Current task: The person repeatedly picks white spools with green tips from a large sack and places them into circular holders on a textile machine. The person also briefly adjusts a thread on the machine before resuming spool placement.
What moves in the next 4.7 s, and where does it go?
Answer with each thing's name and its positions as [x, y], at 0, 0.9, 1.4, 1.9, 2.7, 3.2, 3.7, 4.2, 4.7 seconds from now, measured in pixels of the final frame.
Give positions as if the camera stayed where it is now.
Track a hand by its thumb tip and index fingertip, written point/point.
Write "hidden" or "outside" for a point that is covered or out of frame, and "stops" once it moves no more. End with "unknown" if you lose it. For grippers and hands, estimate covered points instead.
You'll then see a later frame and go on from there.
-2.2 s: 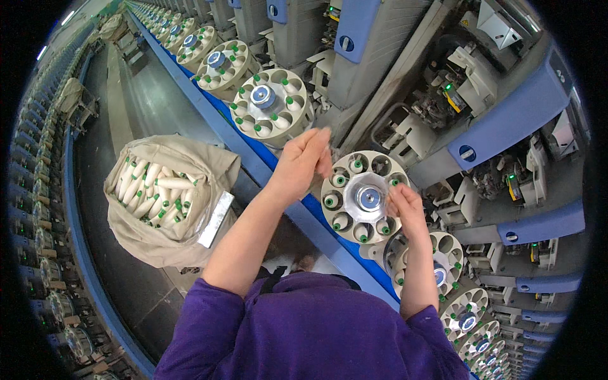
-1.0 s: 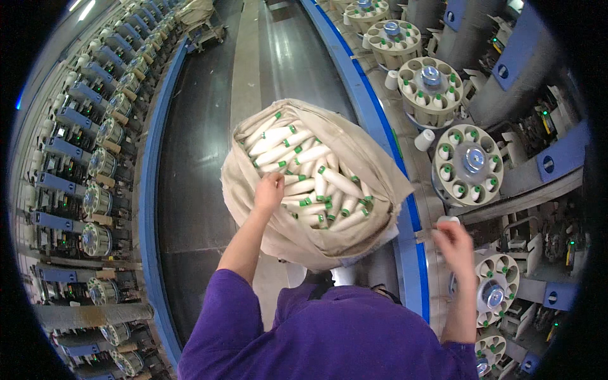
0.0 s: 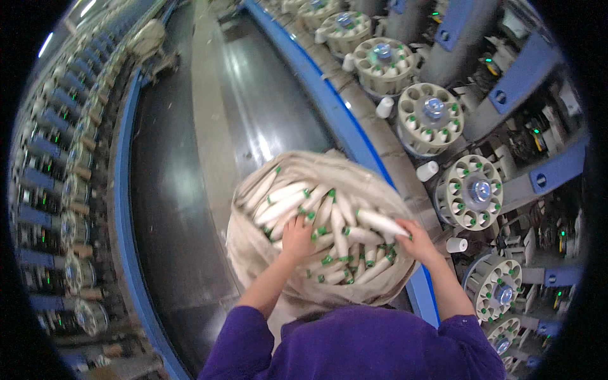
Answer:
large beige sack of spools: [318, 231] [253, 108] stops
bunch of white spools with green tips: [382, 224] [379, 199] [421, 80] [386, 72] [412, 71] [392, 62] [388, 77] [397, 82] [396, 89]
left hand: [310, 243]/[310, 231] [372, 166]/[377, 162] [396, 61]/[395, 56] [363, 57]/[367, 53] [410, 76]/[412, 69] [385, 49]/[394, 41] [381, 70]/[388, 63] [387, 79]/[395, 73] [395, 66]/[393, 66]
right hand: [396, 236]/[398, 220] [394, 190]/[385, 204] [502, 128]/[498, 130] [457, 118]/[451, 126] [461, 139]/[457, 148] [405, 93]/[403, 100] [481, 126]/[474, 132] [432, 119]/[436, 117] [412, 99]/[406, 101]

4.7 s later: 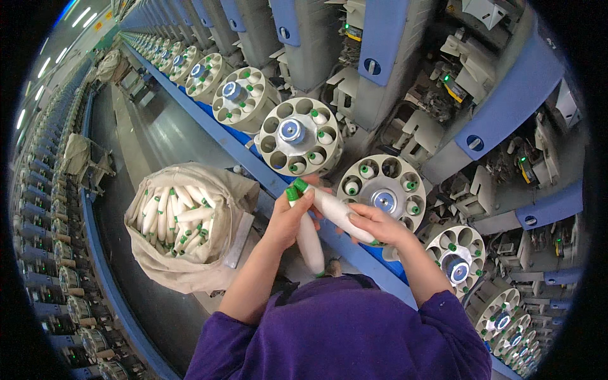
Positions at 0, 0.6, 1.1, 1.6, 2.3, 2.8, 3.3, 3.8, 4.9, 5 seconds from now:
large beige sack of spools: [188, 226] [188, 226] [188, 226] [188, 226] [188, 226] [188, 226] [188, 226] [181, 212] [142, 134] [142, 134]
bunch of white spools with green tips: [321, 223] [321, 203] [278, 223] [208, 193] [231, 168] [277, 160] [280, 165] [280, 165] hidden hidden
bunch of white spools with green tips: hidden hidden hidden hidden hidden hidden hidden [196, 191] [174, 151] [176, 136]
left hand: [310, 189]/[309, 174] [339, 211]/[336, 197] [264, 177]/[275, 182] [170, 178]/[184, 173] [205, 149]/[214, 152] [280, 149]/[281, 150] [182, 213]/[180, 213] [193, 215]/[192, 200] [152, 140]/[171, 128] [157, 131]/[167, 122]
right hand: [348, 217]/[340, 207] [396, 200]/[389, 206] [360, 184]/[367, 171] [302, 173]/[297, 181] [317, 157]/[316, 166] [328, 110]/[330, 118] [266, 140]/[267, 133] [206, 201]/[212, 180] [202, 167]/[198, 179] [232, 149]/[228, 165]

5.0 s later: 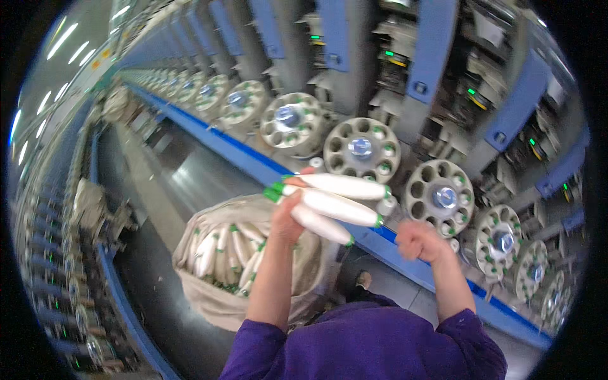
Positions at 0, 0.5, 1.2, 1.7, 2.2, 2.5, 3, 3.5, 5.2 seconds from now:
bunch of white spools with green tips: [333, 204] [402, 187] [407, 185] [420, 180] [403, 188] [420, 197] [402, 198] [413, 206] hidden
left hand: [299, 196]/[304, 181] [376, 167]/[381, 167] [396, 163]/[400, 167] [409, 153]/[414, 159] [388, 161]/[395, 167] [416, 177]/[414, 160] [382, 165]/[379, 158] [386, 164]/[404, 166] [320, 210]/[310, 200]
right hand: [412, 220]/[408, 237] [454, 192]/[446, 198] [473, 196]/[470, 211] [454, 197]/[446, 206] [482, 198]/[475, 201] [446, 191]/[437, 192] [467, 195]/[460, 205] [455, 208]/[450, 213] [464, 207]/[472, 203]

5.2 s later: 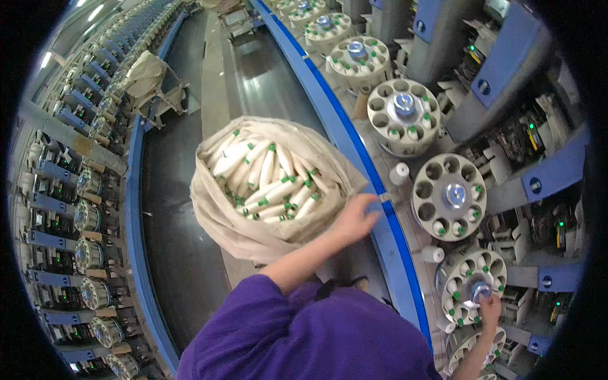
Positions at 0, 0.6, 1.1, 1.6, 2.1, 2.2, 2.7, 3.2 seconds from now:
large beige sack of spools: [271, 186] [261, 178] [263, 180] [260, 174] [263, 156] stops
bunch of white spools with green tips: hidden [298, 176] [294, 173] [317, 220] [324, 208] [333, 211] [429, 171] [433, 166]
left hand: [377, 214]/[374, 198] [300, 207]/[293, 200] [281, 176]/[277, 169] [288, 199]/[291, 191] [312, 203]/[325, 196] [326, 180]/[342, 176] [420, 131]/[425, 122] [426, 128]/[431, 121]
right hand: [481, 301]/[488, 303] [305, 184]/[317, 173] [301, 184]/[316, 172] [313, 235]/[323, 234] [340, 227]/[348, 214] [348, 227]/[350, 219] [491, 250]/[480, 260] [479, 226]/[477, 223]

